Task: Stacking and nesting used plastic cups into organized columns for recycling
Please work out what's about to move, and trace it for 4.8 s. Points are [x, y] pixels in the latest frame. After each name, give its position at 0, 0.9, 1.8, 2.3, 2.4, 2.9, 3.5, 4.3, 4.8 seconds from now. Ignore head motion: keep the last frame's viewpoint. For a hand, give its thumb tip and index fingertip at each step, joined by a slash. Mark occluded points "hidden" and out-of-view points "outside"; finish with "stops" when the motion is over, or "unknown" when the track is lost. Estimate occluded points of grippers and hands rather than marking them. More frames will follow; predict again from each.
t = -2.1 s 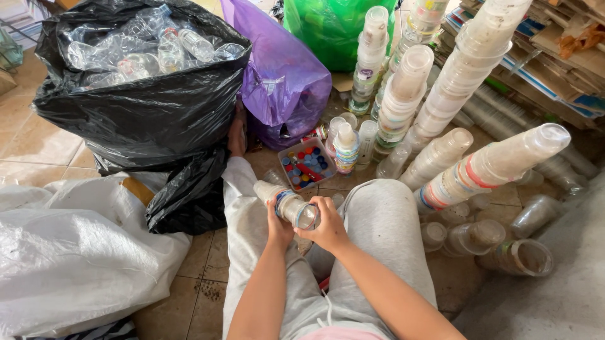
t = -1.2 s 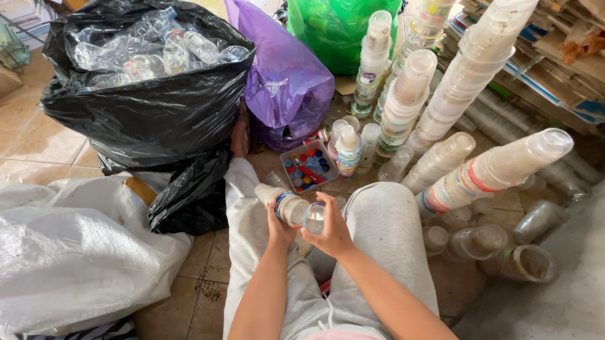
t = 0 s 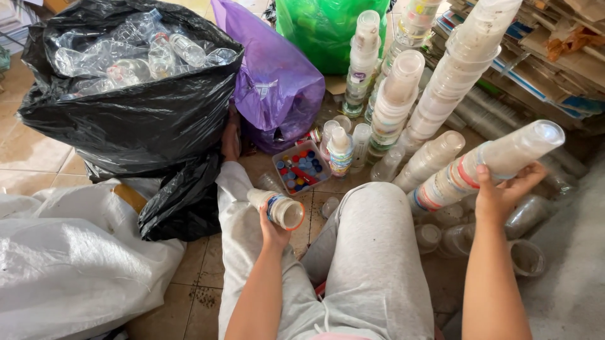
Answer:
translucent cup with orange rim: [291, 215] [295, 215] [303, 212] stops
left hand: [263, 203]/[274, 199] [267, 203]/[280, 200] [273, 192]/[288, 195] [279, 192]/[277, 198] [280, 193]/[276, 199] [274, 191]/[283, 197] [269, 196]/[279, 203] stops
right hand: [486, 169]/[529, 157] [434, 204]/[493, 202] [297, 229]/[312, 199] stops

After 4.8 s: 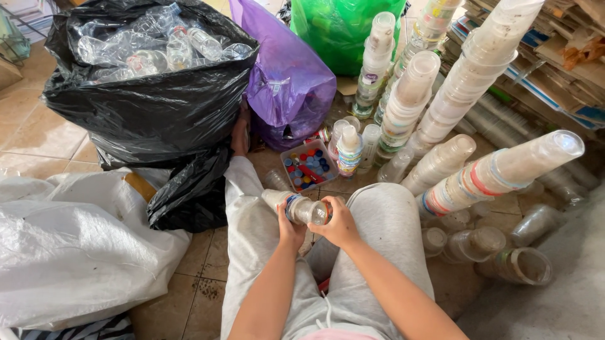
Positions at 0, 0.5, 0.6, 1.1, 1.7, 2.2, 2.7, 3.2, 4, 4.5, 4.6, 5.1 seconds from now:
short stack of nested plastic cups: [292, 206] [293, 206] [293, 206] [292, 205] [282, 202] [279, 200] [281, 201] [283, 198] [299, 193] [274, 193] [271, 193] [277, 197]
translucent cup with orange rim: [314, 212] [314, 213] [314, 213] [314, 212] [311, 210] [309, 210] [312, 203] [320, 196] [289, 188] [267, 191] [266, 192] hidden
small bunch of clear nested cups: hidden hidden hidden hidden hidden hidden hidden hidden [325, 205] [315, 204] [312, 203] [319, 202]
left hand: [280, 196]/[291, 201] [281, 195]/[290, 202] [281, 195]/[289, 201] [282, 195]/[285, 201] [276, 195]/[291, 199] [272, 194]/[289, 198] [268, 194]/[288, 194] [269, 193]/[287, 193] [311, 201]/[302, 195] [278, 193]/[285, 192] [273, 193]/[288, 191] [268, 195]/[290, 191]
right hand: [306, 227]/[324, 202] [307, 227]/[323, 203] [307, 227]/[323, 203] [307, 230]/[325, 204] [311, 225]/[327, 202] [311, 227]/[324, 200] [320, 213]/[335, 192] [336, 198]/[343, 190] [312, 218]/[332, 195] [314, 219]/[330, 196] [314, 218]/[329, 196] [332, 207]/[337, 201]

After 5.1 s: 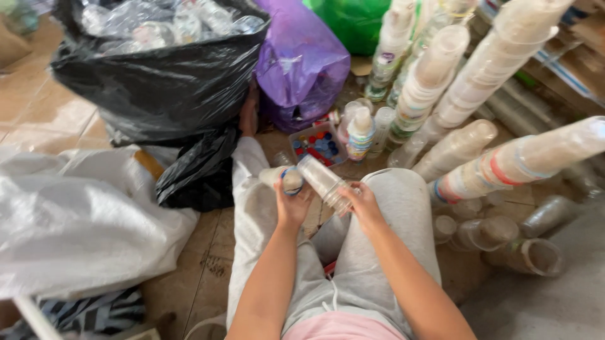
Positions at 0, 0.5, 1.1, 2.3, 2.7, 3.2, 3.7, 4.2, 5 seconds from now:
short stack of nested plastic cups: [282, 178] [281, 179] [287, 178] [286, 178] [287, 178] [378, 197] [289, 181] [295, 186] [355, 169]
tall cup column with red and blue rims: [509, 164] [509, 164] [520, 148] [522, 150] [521, 152] [518, 152] [519, 158] [517, 157] [490, 152]
small bunch of clear nested cups: [325, 184] outside outside outside outside outside outside [604, 126] [551, 118]
left hand: [273, 176]/[295, 173] [277, 179]/[288, 174] [284, 178]/[294, 174] [285, 177]/[294, 173] [285, 178]/[294, 174] [354, 187]/[378, 187] [281, 181]/[297, 177] [290, 184]/[300, 184] [339, 182]/[366, 181]
right hand: [338, 189]/[343, 183] outside [552, 139]/outside [571, 107]/outside [560, 113]/outside [569, 112]/outside [566, 116]/outside [561, 123]/outside [513, 121]/[551, 105]

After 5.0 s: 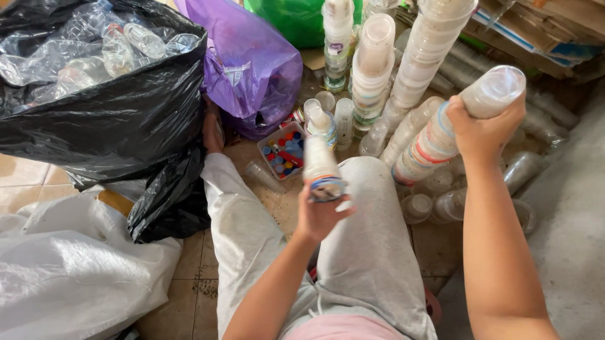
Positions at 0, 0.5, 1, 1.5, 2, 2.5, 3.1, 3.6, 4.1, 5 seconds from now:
short stack of nested plastic cups: [321, 170] [363, 127] [361, 136] [338, 137] [343, 137] [332, 129] [315, 132] [306, 157] [288, 160] [252, 152]
tall cup column with red and blue rims: [444, 134] [449, 139] [453, 139] [450, 139] [436, 142] [431, 144] [445, 142] [454, 138] [466, 145] [452, 156]
small bunch of clear nested cups: [491, 93] [500, 100] [505, 100] [503, 100] [478, 104] [465, 108] [492, 106] [507, 98] [525, 108] [511, 127]
left hand: [306, 185]/[334, 180] [355, 149]/[377, 141] [350, 153]/[372, 148] [336, 164]/[348, 151] [348, 166]/[337, 149] [342, 161]/[334, 143] [324, 163]/[320, 145] [312, 175]/[314, 160] [295, 175]/[301, 162] [247, 164]/[265, 149]
right hand: [456, 101]/[489, 80] [466, 106]/[497, 88] [469, 107]/[501, 87] [469, 107]/[500, 89] [441, 112]/[484, 86] [429, 114]/[467, 93] [453, 115]/[490, 93] [455, 105]/[546, 74] [478, 106]/[584, 97] [471, 130]/[550, 128]

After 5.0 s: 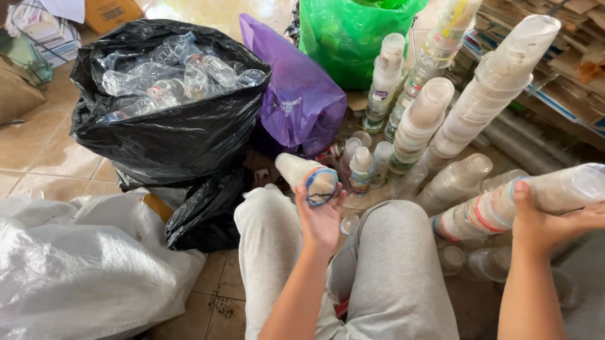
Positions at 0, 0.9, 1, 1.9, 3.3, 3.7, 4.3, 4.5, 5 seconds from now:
short stack of nested plastic cups: [307, 178] [301, 124] [299, 127] [290, 134] [343, 156] [358, 156] [359, 155] [359, 154] [293, 134]
tall cup column with red and blue rims: [501, 207] [523, 202] [519, 201] [537, 209] [496, 219] stops
small bunch of clear nested cups: [570, 188] [589, 167] [584, 166] outside hidden hidden hidden hidden hidden
clear cup with black markings: [321, 186] [318, 142] [316, 143] [301, 147] [372, 174] [378, 185] [383, 181] stops
left hand: [303, 188]/[318, 176] [302, 143]/[319, 132] [299, 144]/[316, 133] [283, 146]/[301, 136] [373, 181]/[350, 160] [378, 184]/[354, 164] [379, 180]/[357, 166] [381, 177]/[357, 165] [323, 145]/[302, 141]
right hand: [526, 185]/outside [536, 182]/[584, 159] [529, 182]/[577, 156] [547, 217]/outside [354, 193]/[380, 171] [367, 196]/[390, 185] [364, 193]/[399, 183] [366, 190]/[399, 182] [390, 197]/[409, 184]

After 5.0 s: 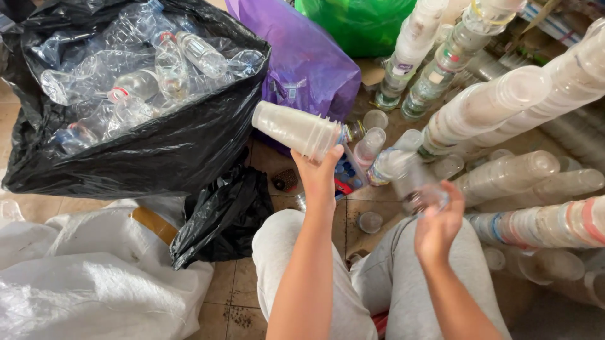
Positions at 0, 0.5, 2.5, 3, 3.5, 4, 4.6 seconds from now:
short stack of nested plastic cups: [299, 130] [298, 134] [310, 140] [311, 141] [346, 146] [346, 145] [383, 157]
tall cup column with red and blue rims: [546, 226] [546, 226] [602, 224] outside [589, 219] [593, 224] [596, 224]
clear cup with black markings: [414, 182] [417, 158] outside outside outside outside outside
left hand: [341, 145]/[309, 136] [328, 140]/[312, 135] [333, 156]/[326, 139] [334, 156]/[328, 141] [319, 158]/[366, 147] [323, 159]/[364, 144] [411, 200]/[398, 159]
right hand: [425, 207]/[445, 187] [447, 181]/[427, 169] outside outside outside outside [515, 248]/[541, 252]

